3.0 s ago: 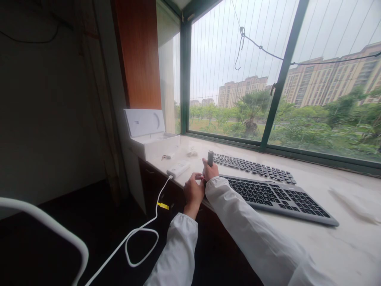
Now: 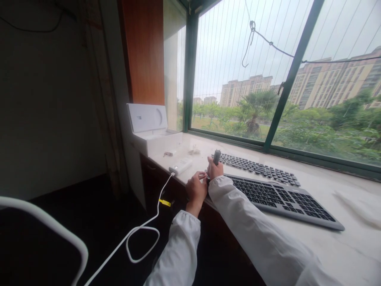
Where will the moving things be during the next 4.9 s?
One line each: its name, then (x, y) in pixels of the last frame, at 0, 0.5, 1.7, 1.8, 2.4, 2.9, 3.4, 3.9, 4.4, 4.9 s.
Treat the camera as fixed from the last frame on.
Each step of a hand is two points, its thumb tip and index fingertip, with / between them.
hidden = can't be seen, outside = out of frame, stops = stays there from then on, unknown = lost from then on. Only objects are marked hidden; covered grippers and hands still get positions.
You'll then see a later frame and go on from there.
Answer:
dark gray keycap puller: (217, 159) (217, 159) (217, 156) (216, 156) (213, 158) (209, 158) (212, 159) (210, 159) (210, 160) (222, 156)

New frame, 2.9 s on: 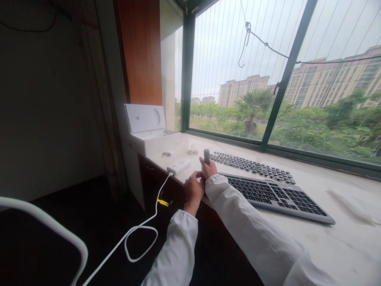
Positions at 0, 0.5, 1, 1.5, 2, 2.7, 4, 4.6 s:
dark gray keycap puller: (207, 158) (209, 159) (208, 159) (208, 160) (219, 156) (212, 170) (219, 179) (223, 204)
right hand: (201, 158)/(204, 167) (202, 157)/(206, 167) (201, 158)/(206, 168) (201, 158)/(205, 169) (212, 151)/(211, 161) (209, 176)/(214, 179) (222, 175)/(219, 172) (221, 192)/(219, 190)

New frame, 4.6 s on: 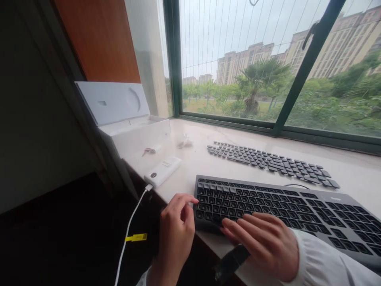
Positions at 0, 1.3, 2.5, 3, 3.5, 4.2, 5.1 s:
dark gray keycap puller: (232, 261) (244, 208) (234, 285) hidden hidden hidden (232, 274)
left hand: (186, 205)/(198, 203) (224, 225)/(223, 211) (213, 144)/(213, 140) (214, 143)/(215, 141) (214, 144)/(215, 143) (214, 144)/(215, 144) (215, 141)/(217, 141)
right hand: (228, 230)/(224, 225) (234, 217)/(239, 224) (225, 247)/(235, 259) (225, 237)/(236, 255) (222, 237)/(236, 253) (220, 239)/(236, 253) (221, 242)/(234, 253)

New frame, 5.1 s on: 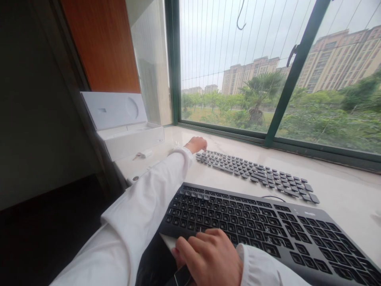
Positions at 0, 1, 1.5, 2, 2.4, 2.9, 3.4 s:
dark gray keycap puller: (180, 278) (249, 194) (247, 171) (226, 175) (228, 173) (225, 174) (241, 169)
left hand: (203, 149)/(205, 150) (210, 204)/(208, 197) (204, 198)/(207, 198) (211, 205)/(204, 198) (208, 206)/(204, 199) (210, 207)/(206, 198) (204, 201)/(206, 196)
right hand: (179, 246)/(188, 258) (224, 184)/(225, 202) (231, 158)/(232, 171) (213, 167)/(217, 179) (213, 170)/(217, 178) (212, 170)/(213, 175) (225, 158)/(232, 180)

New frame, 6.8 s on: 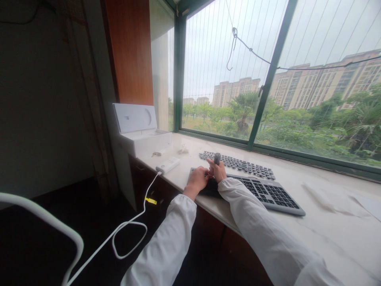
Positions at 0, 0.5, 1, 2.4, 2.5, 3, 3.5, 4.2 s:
dark gray keycap puller: hidden (219, 162) (226, 155) (215, 166) (216, 166) (216, 167) (225, 152) (218, 150)
left hand: (211, 177)/(210, 175) (211, 177)/(210, 175) (211, 175)/(210, 174) (206, 171)/(207, 167) (207, 171)/(208, 167) (208, 173)/(209, 171) (207, 174)/(209, 172) (207, 174)/(209, 174)

